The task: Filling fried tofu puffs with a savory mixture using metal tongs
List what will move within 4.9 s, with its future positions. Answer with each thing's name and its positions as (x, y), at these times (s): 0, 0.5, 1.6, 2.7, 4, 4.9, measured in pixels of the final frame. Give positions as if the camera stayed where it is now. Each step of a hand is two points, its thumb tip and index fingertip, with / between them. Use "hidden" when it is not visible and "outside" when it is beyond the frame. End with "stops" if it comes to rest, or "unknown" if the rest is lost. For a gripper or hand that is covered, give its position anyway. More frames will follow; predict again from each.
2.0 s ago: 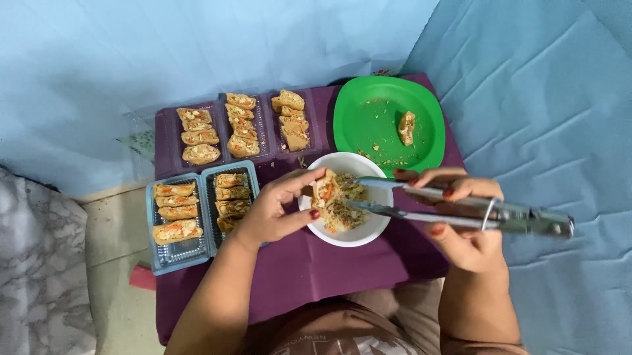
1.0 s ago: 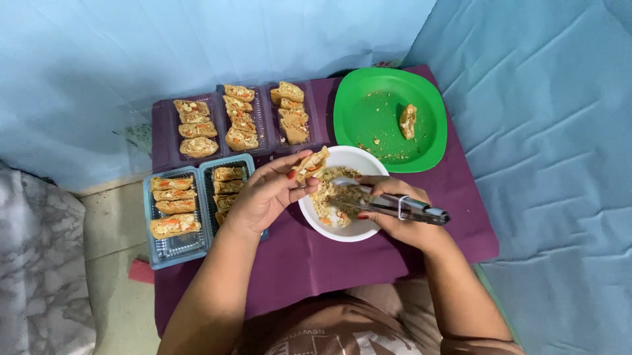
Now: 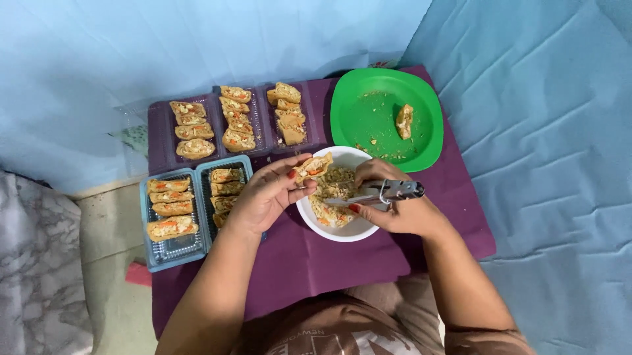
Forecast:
metal tongs: (377, 194) (365, 177) (400, 207) (407, 208) (402, 219) (426, 211)
fried tofu puff: (313, 168) (315, 172) (312, 184) (310, 185) (323, 178) (322, 178)
left hand: (294, 175)/(306, 158) (298, 182)/(309, 157) (306, 193)/(313, 170) (303, 189)/(314, 172) (313, 201)/(313, 168) (308, 196)/(314, 165)
right hand: (351, 205)/(354, 184) (343, 199)/(352, 187) (368, 212)/(383, 202) (374, 214)/(388, 203) (366, 205)/(374, 211) (387, 206)/(404, 201)

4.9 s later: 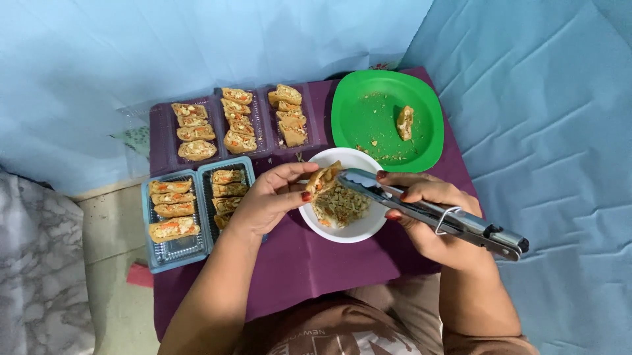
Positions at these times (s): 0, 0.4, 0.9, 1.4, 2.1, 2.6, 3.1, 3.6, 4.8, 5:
metal tongs: (427, 212) (415, 205) (422, 207) (436, 215) (387, 225) (412, 219) (432, 215) (433, 201) (452, 221) (376, 228)
left hand: (309, 197)/(314, 166) (313, 204)/(314, 169) (311, 201)/(314, 167) (308, 196)/(315, 171) (304, 188)/(315, 165) (305, 189)/(315, 166) (306, 195)/(318, 171) (307, 197)/(319, 174) (306, 196)/(316, 170) (303, 185)/(314, 164)
right hand: (388, 208)/(404, 202) (377, 200)/(396, 194) (383, 209)/(401, 197) (394, 218)/(410, 207) (364, 231)/(373, 210) (382, 229)/(389, 216) (401, 219)/(413, 210) (404, 214)/(417, 190) (415, 236)/(435, 204) (363, 240)/(359, 214)

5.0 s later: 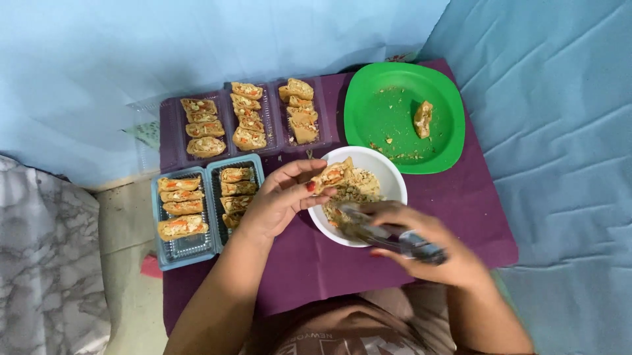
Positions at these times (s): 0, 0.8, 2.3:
metal tongs: (390, 236) (413, 205) (385, 219)
right hand: (375, 247)/(372, 222) (388, 210)/(399, 191) (362, 225)/(371, 209)

